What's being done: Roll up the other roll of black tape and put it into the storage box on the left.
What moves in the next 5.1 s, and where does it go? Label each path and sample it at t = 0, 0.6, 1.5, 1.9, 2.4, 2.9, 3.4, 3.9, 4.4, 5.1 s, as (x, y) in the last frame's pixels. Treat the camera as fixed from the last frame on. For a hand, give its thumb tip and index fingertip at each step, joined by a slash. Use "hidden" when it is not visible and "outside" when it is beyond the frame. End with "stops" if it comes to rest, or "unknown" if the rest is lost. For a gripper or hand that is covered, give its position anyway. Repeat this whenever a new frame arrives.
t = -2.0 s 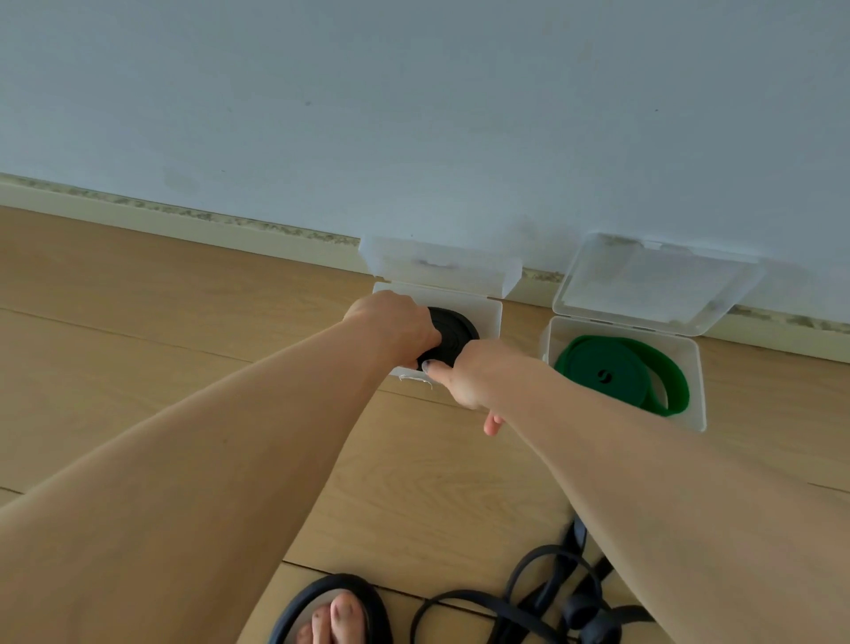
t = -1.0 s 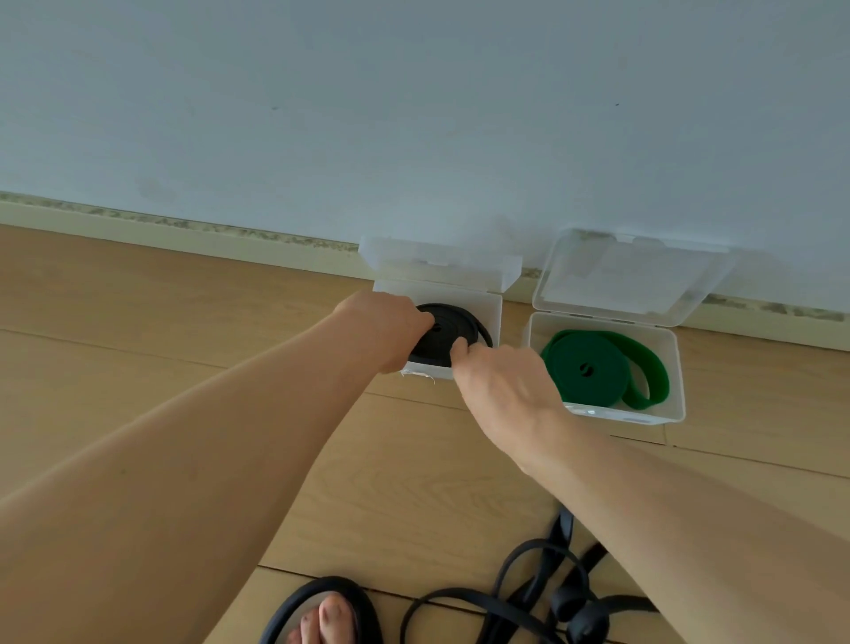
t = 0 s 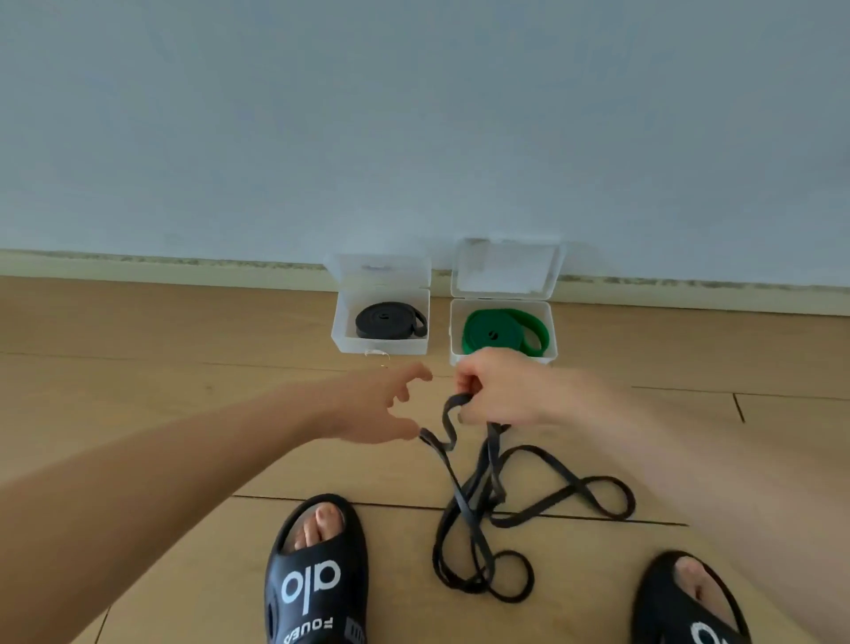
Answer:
long black band: (491, 491) (521, 557) (517, 555) (525, 555) (470, 535) (450, 552) (430, 559) (434, 579) (461, 539) (463, 573)
left hand: (421, 427)/(434, 376) (685, 259)/(633, 263) (680, 354)/(656, 314) (689, 360)/(640, 297) (663, 267)/(606, 335) (591, 219)/(601, 325) (557, 250)/(593, 384) (595, 242)/(577, 383) (580, 224)/(542, 401) (666, 251)/(625, 416)
right hand: (466, 415)/(463, 409) (676, 145)/(745, 174) (778, 145)/(779, 168) (785, 140)/(848, 119) (790, 126)/(772, 142) (751, 187)/(726, 179) (724, 227)/(692, 241) (685, 161)/(579, 223) outside/(768, 77) (601, 116)/(579, 290)

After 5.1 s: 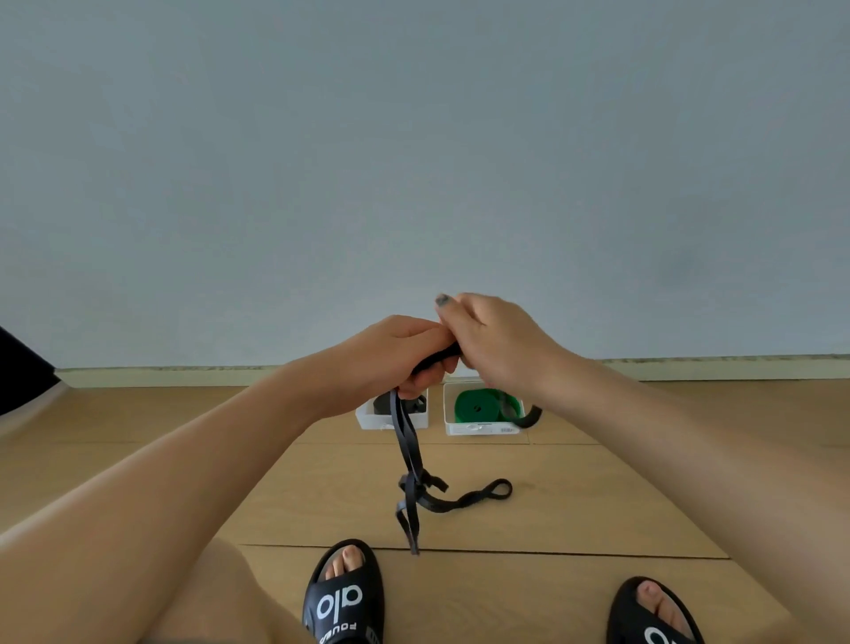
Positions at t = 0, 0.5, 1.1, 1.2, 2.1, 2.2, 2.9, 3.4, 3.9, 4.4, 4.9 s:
long black band: (414, 458) (395, 425) (417, 438) (422, 440) (414, 402) (402, 395) (433, 399) (434, 377) (426, 385) (424, 375) (400, 370)
left hand: (456, 329)/(446, 373) (428, 348)/(425, 389) (443, 335)/(445, 380) (438, 338)/(441, 380) (442, 349)/(432, 402) (438, 343)/(424, 386) (443, 359)/(451, 417) (439, 343)/(454, 389) (446, 352)/(450, 396) (439, 329)/(434, 383) (432, 335)/(441, 369)
right hand: (434, 296)/(445, 344) (484, 277)/(495, 288) (429, 310)/(423, 367) (428, 310)/(446, 355) (483, 276)/(497, 304) (492, 283)/(503, 312) (450, 309)/(494, 336) (465, 286)/(498, 313) (462, 285)/(491, 312) (472, 274)/(500, 302) (470, 290)/(493, 320)

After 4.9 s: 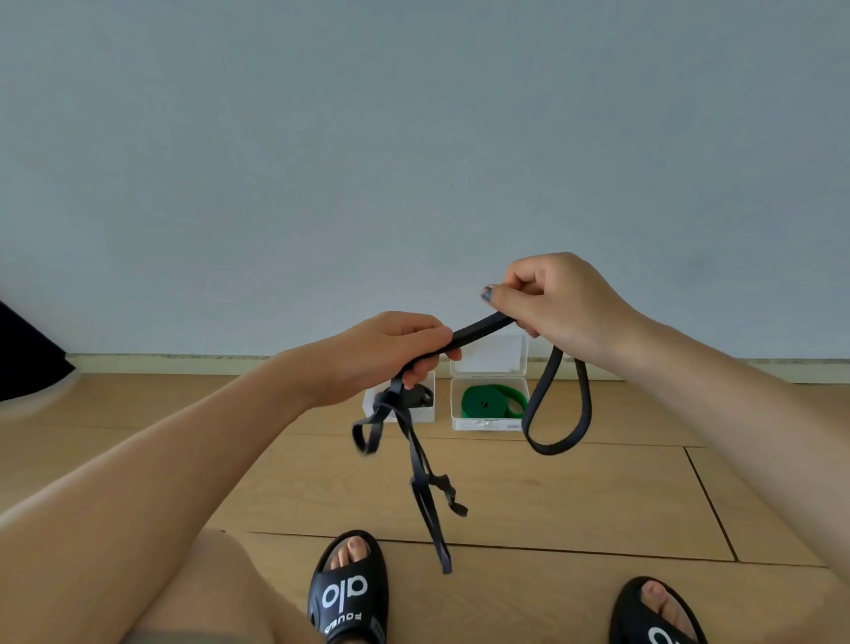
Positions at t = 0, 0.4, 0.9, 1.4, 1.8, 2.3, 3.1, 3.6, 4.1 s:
long black band: (414, 365) (443, 369) (443, 354) (473, 368) (448, 368) (443, 360) (442, 356) (438, 360) (459, 348)
left hand: (448, 331)/(455, 365) (472, 361)/(467, 369) (382, 416)/(403, 411) (461, 366)/(492, 337) (460, 322)/(482, 355) (450, 332)/(469, 370) (453, 320)/(458, 365) (440, 338)/(435, 382) (463, 337)/(458, 364)
right hand: (487, 287)/(509, 318) (440, 322)/(471, 362) (484, 279)/(508, 300) (456, 303)/(481, 333) (465, 303)/(492, 334) (458, 310)/(486, 337) (462, 295)/(488, 318) (484, 294)/(497, 310) (448, 316)/(468, 363)

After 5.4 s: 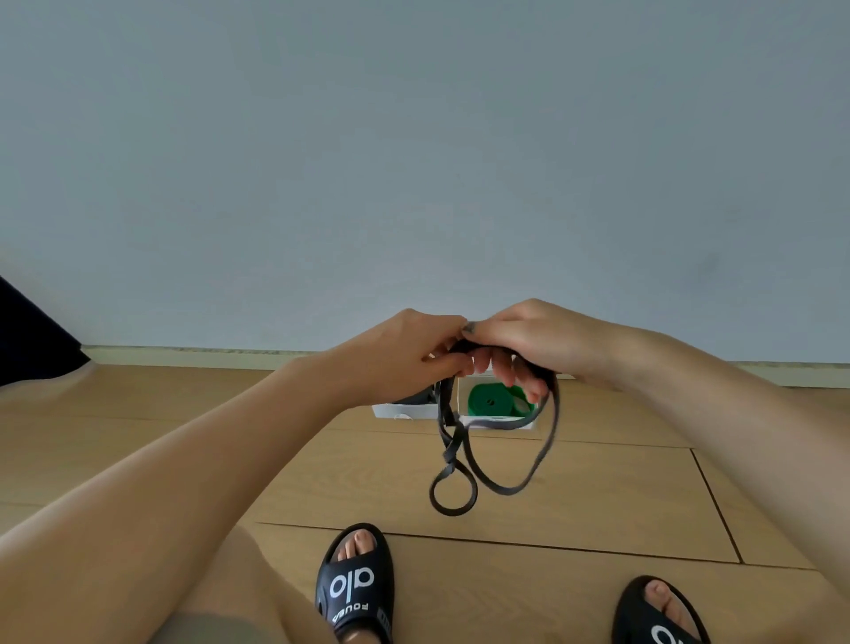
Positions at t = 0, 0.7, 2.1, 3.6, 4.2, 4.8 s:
long black band: (465, 365) (465, 340) (467, 340) (468, 361) (447, 369) (472, 349)
left hand: (469, 356)/(466, 364) (436, 365)/(440, 374) (451, 344)/(443, 360) (445, 367)/(445, 369) (411, 369)/(420, 362) (408, 391)/(388, 429)
right hand: (466, 328)/(478, 372) (488, 310)/(489, 350) (460, 327)/(465, 363) (448, 355)/(473, 388) (441, 342)/(463, 360) (479, 319)/(495, 337)

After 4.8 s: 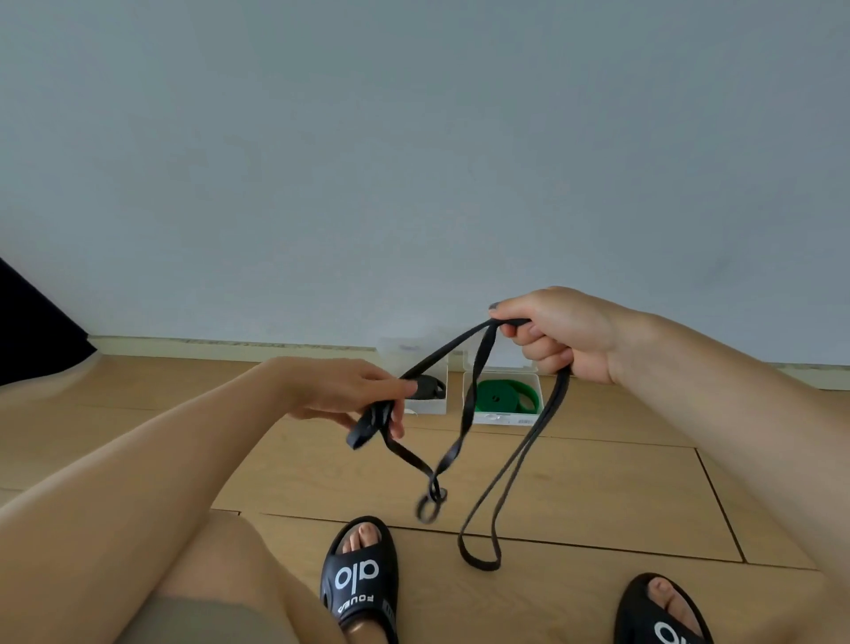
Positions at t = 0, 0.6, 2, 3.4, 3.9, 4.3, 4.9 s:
long black band: (485, 345) (478, 325) (485, 354) (471, 341) (470, 345) stops
left hand: (420, 386)/(398, 423) (354, 421)/(379, 415) (479, 356)/(476, 357) (443, 348)/(443, 373) (460, 357)/(452, 375) (457, 358)/(447, 352) (446, 367)/(431, 357)
right hand: (492, 315)/(509, 333) (486, 311)/(502, 331) (488, 348)/(508, 376) (478, 323)/(505, 357) (472, 341)/(477, 357) (477, 345)/(488, 373) (487, 363)/(486, 338)

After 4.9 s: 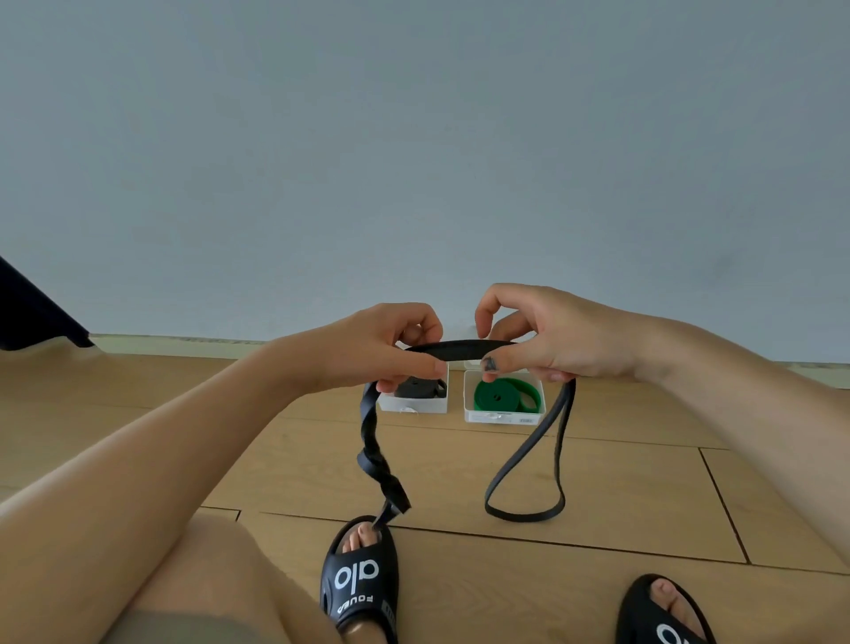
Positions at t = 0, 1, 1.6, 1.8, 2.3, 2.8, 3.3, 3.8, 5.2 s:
long black band: (471, 349) (482, 324) (488, 332) (486, 338) (482, 344) (465, 353) (471, 351) (470, 350) (461, 364)
left hand: (444, 367)/(428, 357) (442, 310)/(434, 326) (440, 353)/(449, 340) (461, 362)/(448, 367) (455, 334)/(437, 373) (448, 340)/(433, 369) (438, 346)/(438, 379) (441, 344)/(435, 378) (453, 364)/(443, 391)
right hand: (486, 364)/(485, 339) (487, 307)/(481, 337) (495, 339)/(490, 345) (499, 346)/(482, 346) (503, 356)/(490, 354) (468, 348)/(470, 373) (487, 355)/(486, 368) (481, 339)/(491, 369) (464, 366)/(472, 390)

